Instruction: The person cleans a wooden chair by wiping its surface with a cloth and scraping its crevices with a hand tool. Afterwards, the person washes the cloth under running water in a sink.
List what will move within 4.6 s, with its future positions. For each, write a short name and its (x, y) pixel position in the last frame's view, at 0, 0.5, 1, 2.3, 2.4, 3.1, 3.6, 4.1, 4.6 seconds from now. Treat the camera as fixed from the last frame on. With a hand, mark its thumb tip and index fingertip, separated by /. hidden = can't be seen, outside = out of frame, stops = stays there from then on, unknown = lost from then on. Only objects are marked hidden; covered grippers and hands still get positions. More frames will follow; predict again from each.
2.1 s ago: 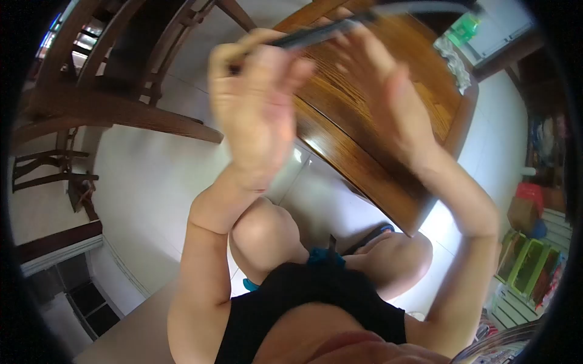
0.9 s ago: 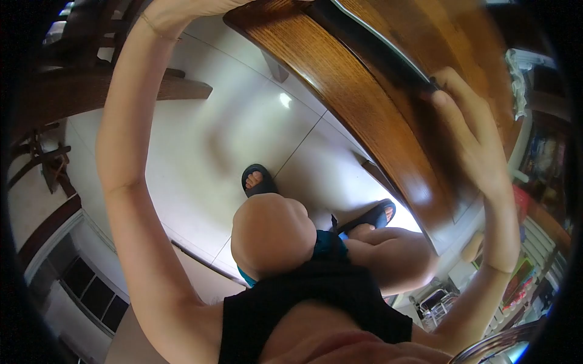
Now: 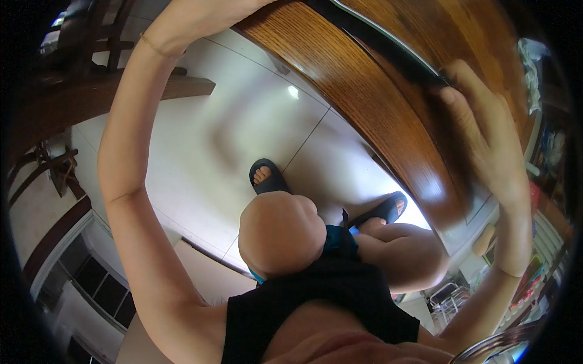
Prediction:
black crevice brush: (405, 56) (411, 68) (407, 75) (405, 64) (405, 64) (413, 48) (406, 68) (414, 59) (421, 65)
left hand: outside outside (316, 6)/outside (312, 5)/outside (310, 5)/outside (313, 5)/outside (313, 6)/outside (313, 6)/outside (373, 39)/(369, 26)
right hand: (444, 90)/(446, 90) (446, 111)/(451, 99) (446, 119)/(445, 106) (449, 105)/(453, 96) (450, 105)/(456, 99) (465, 87)/(458, 55) (448, 108)/(454, 101) (461, 109)/(458, 68) (459, 111)/(455, 69)

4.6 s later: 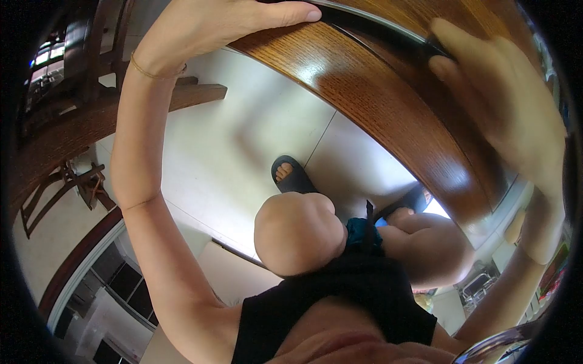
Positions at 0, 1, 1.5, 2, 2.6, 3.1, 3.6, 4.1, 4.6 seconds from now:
black crevice brush: (396, 35) (374, 41) (377, 33) (388, 36) (376, 43) (349, 15) outside (366, 21) (411, 47)
left hand: (328, 19)/(321, 6) outside outside outside outside outside outside outside outside
right hand: (455, 81)/(435, 30) (434, 87)/(442, 76) (443, 79)/(436, 46) (458, 79)/(447, 42) (432, 84)/(442, 72) (403, 46)/(418, 41) outside (259, 1)/outside (266, 1)/outside

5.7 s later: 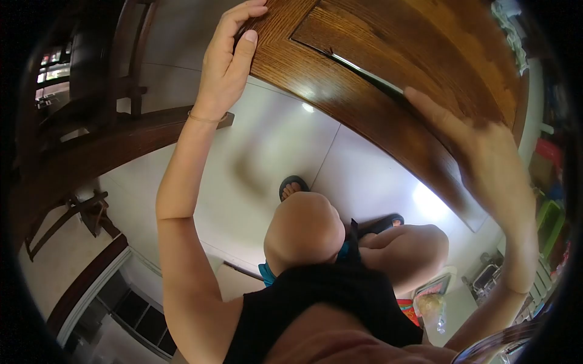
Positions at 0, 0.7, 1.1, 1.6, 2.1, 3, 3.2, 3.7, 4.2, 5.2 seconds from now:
black crevice brush: (383, 84) (436, 129) (531, 244) (488, 190) (513, 207) (452, 139) (391, 79) (354, 64) (483, 202) hidden
left hand: (257, 28)/(272, 7) (267, 32)/(276, 19) (281, 38)/(290, 15) (276, 39)/(285, 19) (415, 99)/(406, 50) (251, 136)/(208, 64) (237, 135)/(202, 72) (252, 132)/(204, 67) (317, 114)/(309, 42) (481, 127)/(490, 100)
right hand: (445, 126)/(408, 81) (488, 180)/(466, 143) (540, 271)/(541, 246) (508, 227)/(503, 203) (522, 235)/(522, 218) (471, 173)/(466, 135) (442, 136)/(430, 83) (438, 128)/(410, 74) (505, 239)/(503, 213) unknown

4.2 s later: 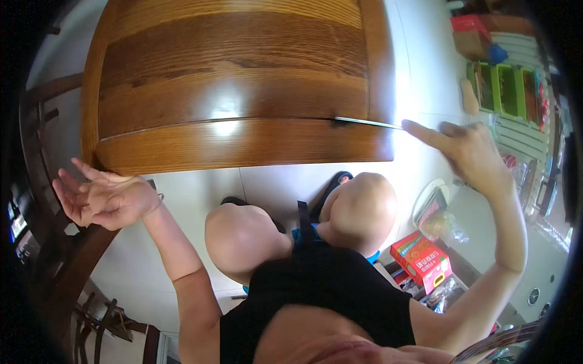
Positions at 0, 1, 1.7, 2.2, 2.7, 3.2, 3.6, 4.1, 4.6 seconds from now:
black crevice brush: (378, 125) hidden outside outside outside outside outside outside (374, 37)
left hand: (80, 226)/(54, 192) (276, 53)/(272, 12) outside outside outside outside outside outside outside
right hand: (445, 149)/(417, 120) outside outside outside outside outside outside outside (398, 56)/(381, 26)

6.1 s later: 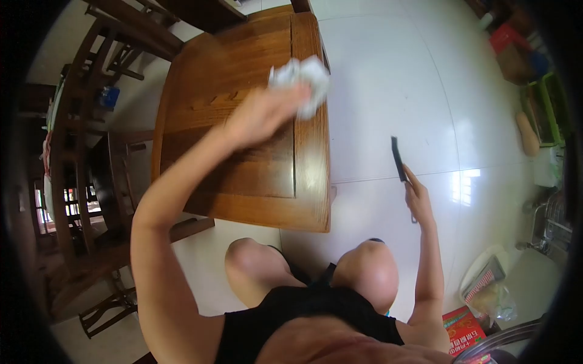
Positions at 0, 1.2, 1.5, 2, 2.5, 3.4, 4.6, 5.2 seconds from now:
black crevice brush: (400, 167) (401, 173) (403, 174) (404, 175) (402, 175) (364, 201) (442, 151) (351, 135)
crumpled white cloth: (302, 84) (336, 116) (301, 221) (372, 169) (307, 172) (205, 177) stops
left hand: (295, 107)/(309, 95) (309, 122)/(319, 111) (276, 234)/(298, 224) (355, 189)/(375, 177) (330, 135)/(342, 123) (205, 194)/(205, 177) (206, 196)/(206, 177) (203, 199)/(205, 179)
right hand: (409, 184)/(405, 167) (408, 188)/(406, 170) (409, 189)/(407, 171) (410, 190)/(408, 171) (408, 191)/(407, 172) (391, 209)/(388, 199) (445, 183)/(452, 171) (410, 120)/(421, 122)

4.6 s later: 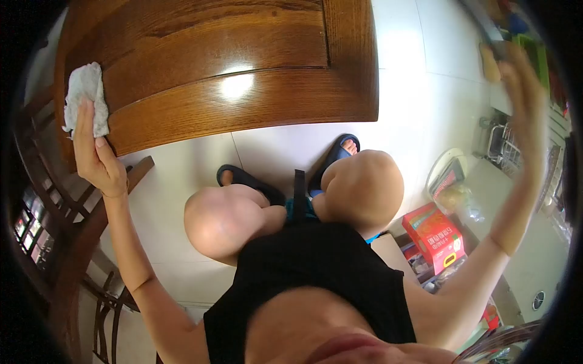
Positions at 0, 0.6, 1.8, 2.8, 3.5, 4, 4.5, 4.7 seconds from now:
black crevice brush: (487, 27) outside outside hidden hidden hidden hidden (67, 53)
crumpled white cloth: (87, 96) (81, 100) (258, 19) (54, 46) (59, 151) (77, 181) (116, 196) (85, 205)
left hand: (95, 130)/(91, 98) (93, 138)/(88, 101) (213, 59)/(240, 8) (60, 66)/(68, 38) (78, 169)/(70, 162) (94, 198)/(90, 199) (108, 209)/(105, 195) (92, 224)/(85, 206)
right hand: (495, 65)/(496, 56) outside (447, 6)/outside unknown

